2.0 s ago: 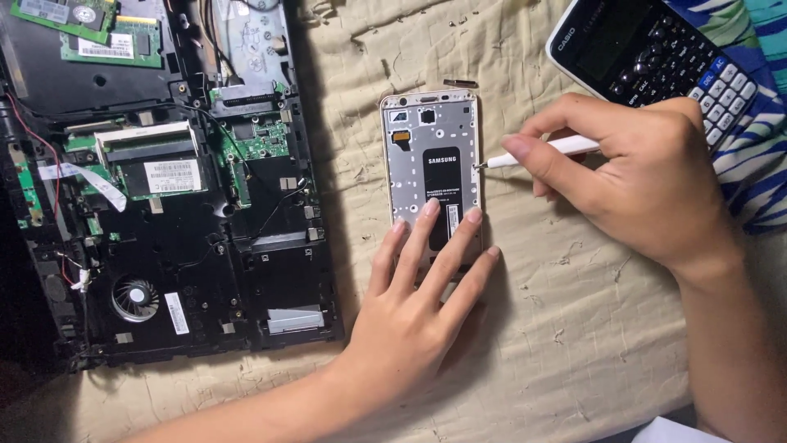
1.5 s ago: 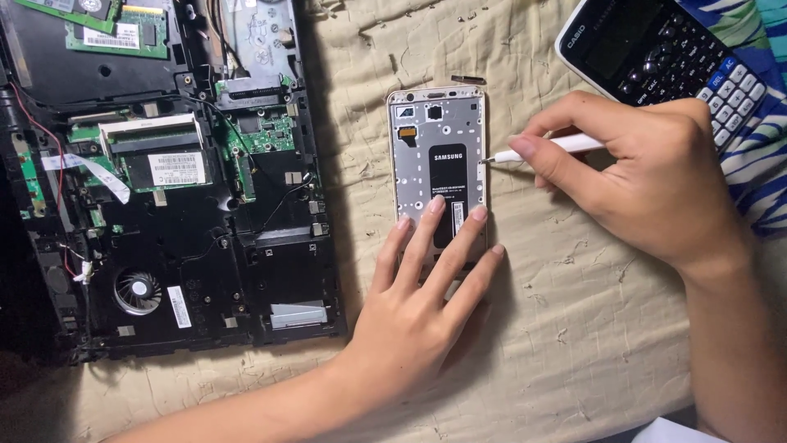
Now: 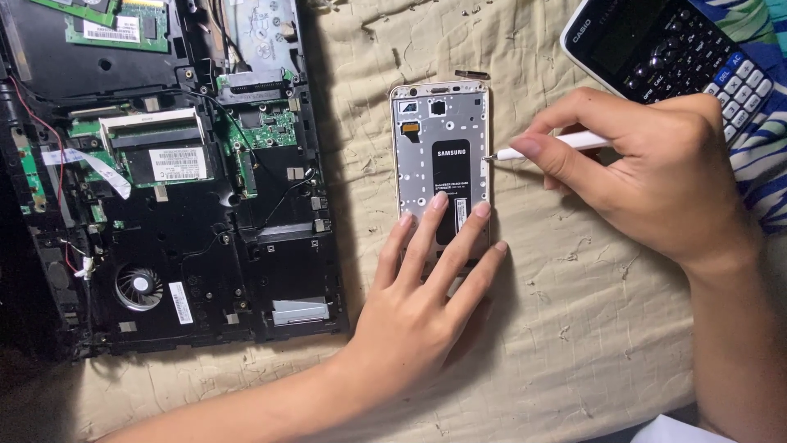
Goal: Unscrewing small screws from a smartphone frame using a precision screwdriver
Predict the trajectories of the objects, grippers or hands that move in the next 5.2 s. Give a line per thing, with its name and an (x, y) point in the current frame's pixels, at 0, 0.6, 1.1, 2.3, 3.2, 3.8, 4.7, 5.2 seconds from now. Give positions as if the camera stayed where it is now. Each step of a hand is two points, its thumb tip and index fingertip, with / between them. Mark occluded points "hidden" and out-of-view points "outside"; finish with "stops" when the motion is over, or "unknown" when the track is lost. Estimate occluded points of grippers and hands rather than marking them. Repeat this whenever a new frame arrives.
white precision screwdriver: (559, 144) (560, 145) (559, 145) (559, 146) (518, 157) (511, 158) (510, 154) (524, 149)
right hand: (519, 140)/(528, 140) (520, 140)/(531, 141) (516, 142)/(529, 141) (516, 141)/(529, 144) (511, 148)/(503, 134) (474, 183)/(497, 129) (491, 154)/(496, 123) (485, 137)/(495, 116)

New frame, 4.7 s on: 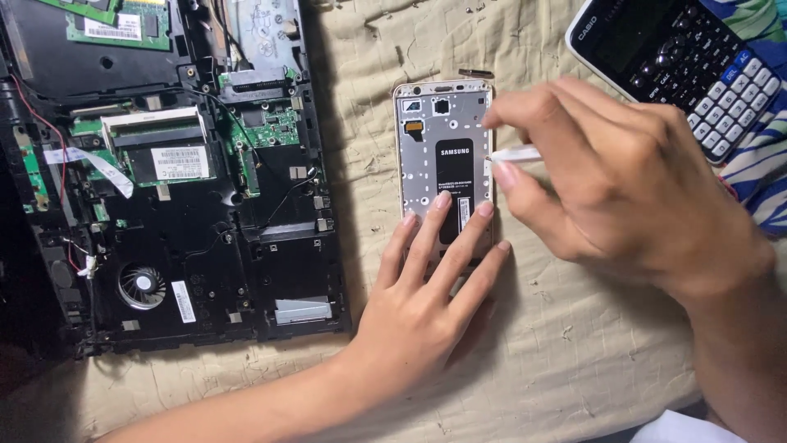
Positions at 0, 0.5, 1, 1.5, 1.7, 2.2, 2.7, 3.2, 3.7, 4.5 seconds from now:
white precision screwdriver: (520, 154) (534, 149) (541, 153) (537, 151) (539, 146) (533, 153) (537, 150) (535, 154) (533, 156) (539, 152)
right hand: (501, 154)/(506, 122) (494, 137)/(505, 116) (527, 162)/(528, 140) (520, 141)/(527, 152) (520, 128)/(532, 129) (522, 164)/(517, 151) (523, 148)/(512, 150) (523, 136)/(556, 188) (515, 166)/(516, 162) (508, 162)/(512, 167)

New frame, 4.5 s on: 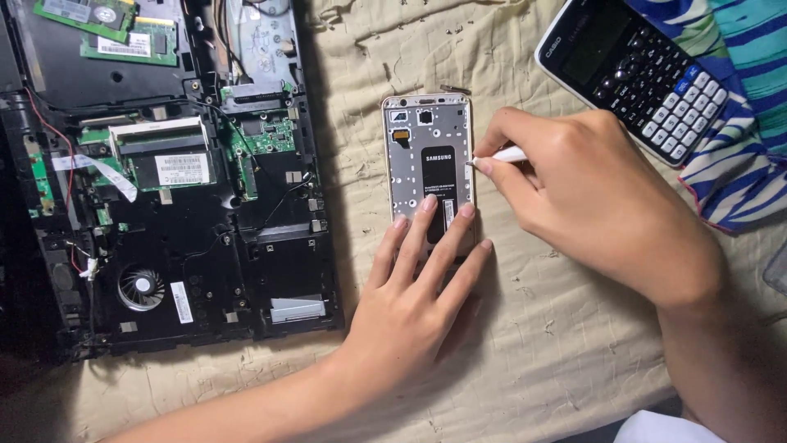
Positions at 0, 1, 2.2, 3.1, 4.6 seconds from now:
white precision screwdriver: (509, 155) (571, 85) (472, 32) (532, 247) (535, 264)
left hand: (468, 289)/(485, 245) (464, 290)/(486, 247) (461, 292)/(473, 278) (462, 272)/(456, 267) (478, 283)/(479, 274)
right hand: (482, 165)/(486, 169) (514, 72)/(514, 91) (436, 8)/(443, 22) (503, 247)/(508, 244) (512, 269)/(524, 269)

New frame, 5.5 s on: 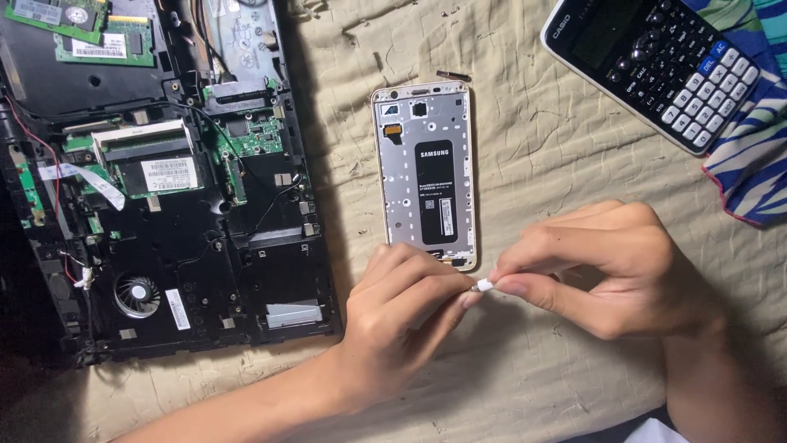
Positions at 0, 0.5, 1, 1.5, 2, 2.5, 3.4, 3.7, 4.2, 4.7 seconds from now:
white precision screwdriver: (523, 277) (604, 221) (498, 122) (497, 107) (492, 105) (503, 97) (491, 89) (498, 91) (485, 101) (487, 92)
left hand: (473, 290)/(472, 284) (478, 300)/(472, 256) (474, 292)/(491, 226) (476, 293)/(478, 224) (471, 288)/(475, 221) (474, 289)/(475, 222) (474, 284)/(472, 217) (473, 283)/(468, 217) stops
right hand: (500, 287)/(504, 284) (569, 205)/(570, 195) (489, 125)/(479, 115) (484, 109)/(483, 113) (478, 108)/(478, 110) (477, 97)/(476, 75) (483, 88)/(462, 40) (461, 96)/(468, 39) (478, 77)/(471, 37) (496, 90)/(465, 56)

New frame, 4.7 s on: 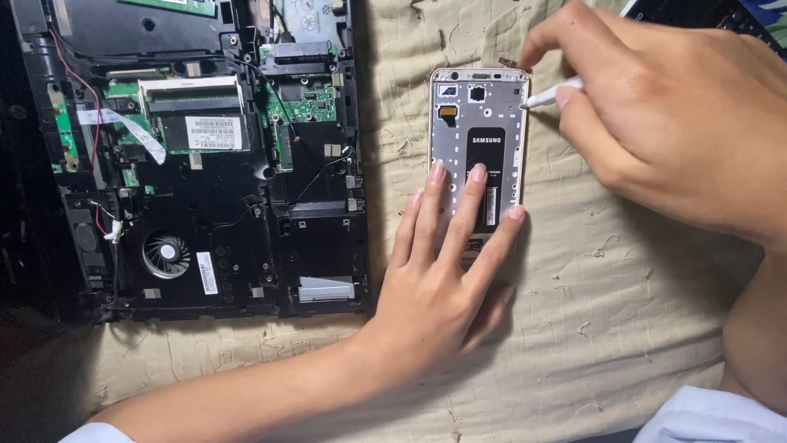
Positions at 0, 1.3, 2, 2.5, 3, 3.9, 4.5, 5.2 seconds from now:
white precision screwdriver: (559, 91) (565, 93) (572, 90) (562, 95) (568, 97) (565, 95) (584, 91) (577, 84)
right hand: (571, 90)/(541, 52) (530, 99)/(553, 66) (545, 71)/(562, 69) (546, 94)/(554, 69) (560, 108)/(556, 77) (550, 104)/(549, 62) (562, 87)/(556, 56) (555, 89)/(540, 53)

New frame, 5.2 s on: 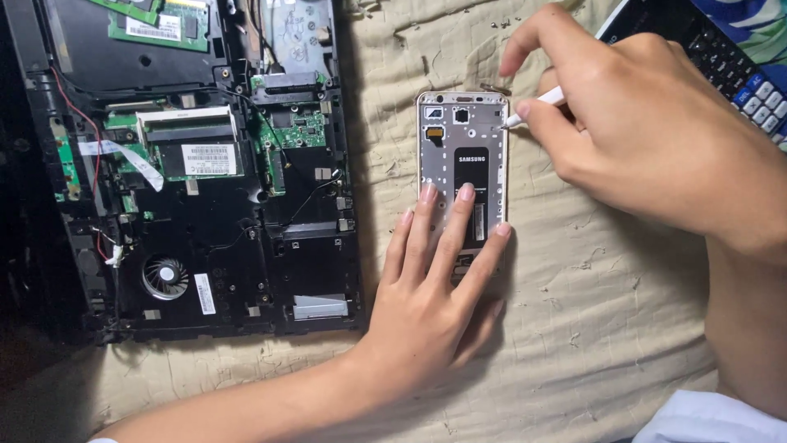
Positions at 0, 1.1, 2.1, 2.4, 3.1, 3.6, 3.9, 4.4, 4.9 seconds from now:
white precision screwdriver: (548, 100) outside (621, 214) (575, 273) (566, 285) (567, 296) (566, 299) (558, 298) (584, 290)
left hand: (500, 299)/(505, 229) (501, 293)/(505, 228) (506, 317)/(503, 295) (491, 290)/(485, 267) (502, 302)/(491, 303) (502, 299)/(497, 285) (501, 301)/(497, 288) (502, 300)/(498, 288) (483, 289)/(478, 312)
right hand: (528, 105)/(513, 71) outside/(522, 11) (631, 197)/(589, 194) (581, 258)/(551, 253) (574, 276)/(545, 269) (565, 294)/(544, 280) (566, 299)/(547, 281) (561, 302)/(541, 283) (600, 285)/(568, 273)

